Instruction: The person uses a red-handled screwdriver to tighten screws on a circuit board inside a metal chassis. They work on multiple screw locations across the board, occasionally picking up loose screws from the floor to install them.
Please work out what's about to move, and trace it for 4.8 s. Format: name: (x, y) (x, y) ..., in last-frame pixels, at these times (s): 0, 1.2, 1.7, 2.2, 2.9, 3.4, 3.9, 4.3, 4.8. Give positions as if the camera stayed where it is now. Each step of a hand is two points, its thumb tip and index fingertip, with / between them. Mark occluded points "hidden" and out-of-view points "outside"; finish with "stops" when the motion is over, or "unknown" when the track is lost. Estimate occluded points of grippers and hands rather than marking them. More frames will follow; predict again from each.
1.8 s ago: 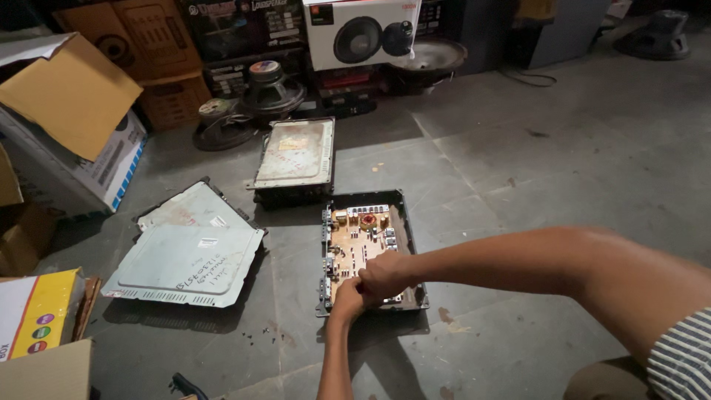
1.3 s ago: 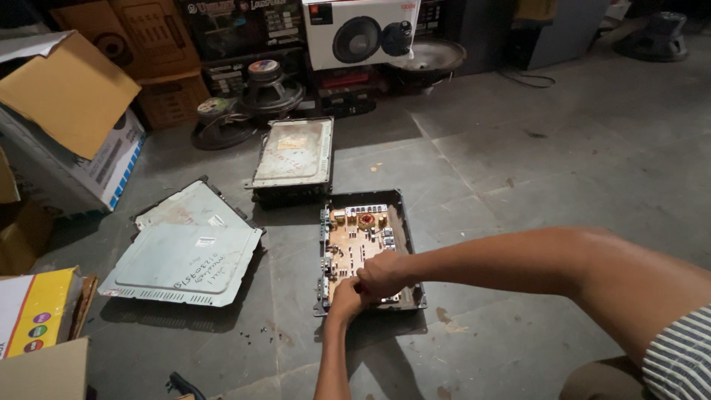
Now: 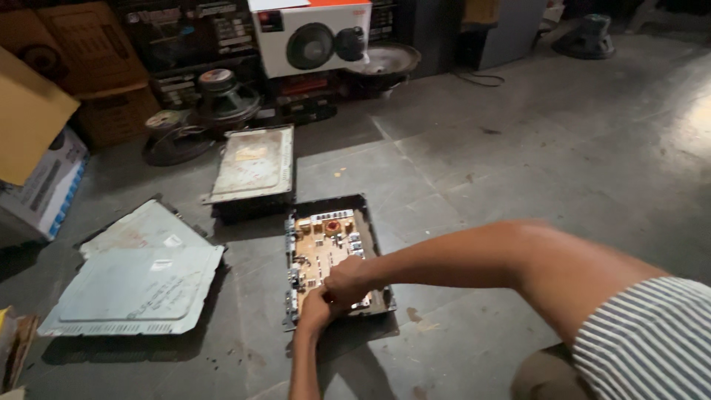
right hand: (329, 313)/(338, 293) (330, 316)/(341, 298) (342, 304)/(341, 289) (334, 312)/(339, 298) (338, 321)/(346, 301) (337, 319)/(346, 302) (331, 307)/(340, 293) (331, 311)/(341, 293) (328, 300)/(341, 289)

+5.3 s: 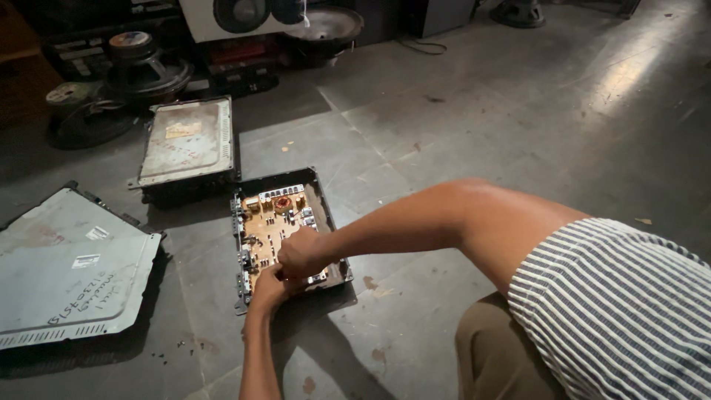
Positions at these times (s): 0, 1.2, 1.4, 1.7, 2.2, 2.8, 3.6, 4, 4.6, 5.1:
red-handled screwdriver: hidden hidden hidden (289, 274) (301, 259) (308, 261) stops
left hand: (304, 282)/(297, 271) (298, 279)/(292, 273) (300, 281)/(293, 272) (301, 280)/(298, 268) (289, 285)/(289, 279) (274, 284)/(276, 276) (296, 288)/(293, 283) (296, 283)/(291, 281) (241, 283)/(236, 285) (178, 348)/(171, 350)
right hand: (290, 278)/(301, 265) (288, 285)/(290, 263) (288, 283)/(291, 261) (295, 280)/(307, 264) (303, 258)/(306, 245) (314, 253)/(311, 245) (314, 256)/(310, 249) (312, 262)/(309, 250) (312, 259)/(313, 243) (313, 259)/(312, 242)

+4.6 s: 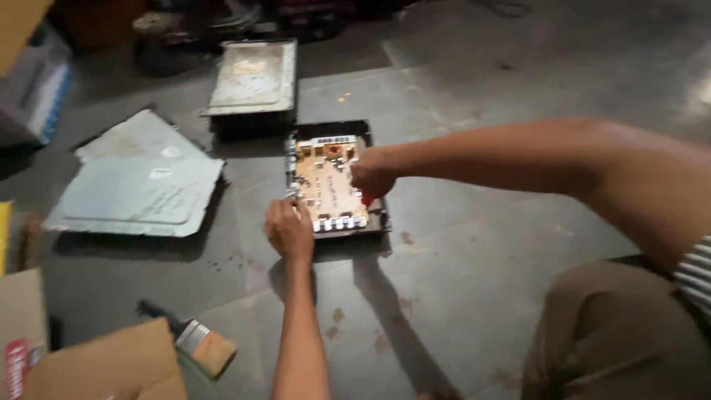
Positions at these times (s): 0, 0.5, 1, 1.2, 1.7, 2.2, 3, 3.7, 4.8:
red-handled screwdriver: (367, 200) (367, 202) (379, 204) (390, 201) (379, 192) (377, 188) (402, 181) (403, 181) (381, 174)
open black metal chassis with circuit board: (338, 180) (338, 180) (338, 180) (338, 180) (340, 179) (335, 183) (349, 205) (353, 207) (315, 224)
left hand: (300, 210)/(295, 211) (239, 255)/(233, 256) (244, 232)/(228, 230) (281, 215)/(268, 216) (298, 220)/(295, 219) (311, 221)/(302, 223) (313, 205)/(295, 196) (304, 227)/(295, 188) (290, 257)/(281, 236)
right hand: (368, 201)/(371, 186) (370, 201)/(370, 185) (381, 202)/(388, 188) (391, 197)/(393, 189) (388, 197)/(391, 186) (382, 194)/(386, 182) (410, 190)/(411, 176) (411, 189)/(411, 176) (387, 181)/(389, 167)

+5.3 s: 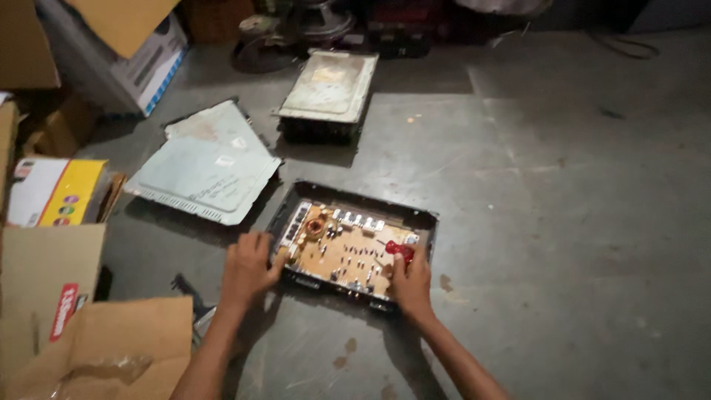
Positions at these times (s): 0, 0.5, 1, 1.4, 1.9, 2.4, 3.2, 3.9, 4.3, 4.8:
red-handled screwdriver: (398, 249) (394, 253) (405, 237) (418, 238) (420, 239) (418, 238) (439, 220) (395, 212) (400, 205) (402, 206)
left hand: (289, 258)/(272, 241) (287, 256)/(262, 247) (278, 263)/(269, 257) (295, 238)/(282, 243) (314, 257)/(298, 262) (316, 255)/(299, 264) (300, 231)/(292, 218) (295, 233)/(298, 219) (296, 235)/(298, 220) (287, 233)/(297, 220)
right hand: (399, 255)/(407, 247) (396, 257)/(404, 247) (408, 243)/(416, 230) (419, 241)/(429, 232) (420, 241)/(430, 235) (419, 241)/(428, 234) (429, 226)/(433, 222) (394, 221)/(407, 213) (397, 212)/(410, 207) (400, 212)/(412, 203)

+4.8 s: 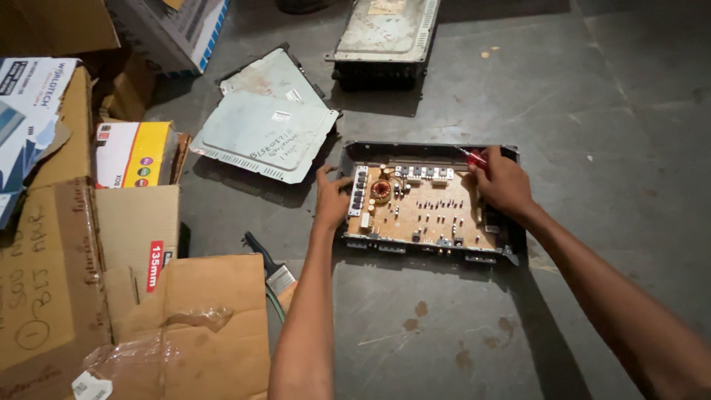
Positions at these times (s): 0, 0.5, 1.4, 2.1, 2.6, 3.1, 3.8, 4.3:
left hand: (344, 192)/(354, 178) (348, 192)/(354, 176) (359, 167)/(362, 162) (361, 168)/(364, 161) (358, 163)/(363, 160) stops
right hand: (472, 167)/(486, 156) (472, 167)/(486, 157) (471, 168)/(484, 160) (472, 170)/(483, 159) (473, 170)/(483, 159) (473, 168)/(486, 158) (479, 156)/(486, 161) (477, 151)/(480, 159)

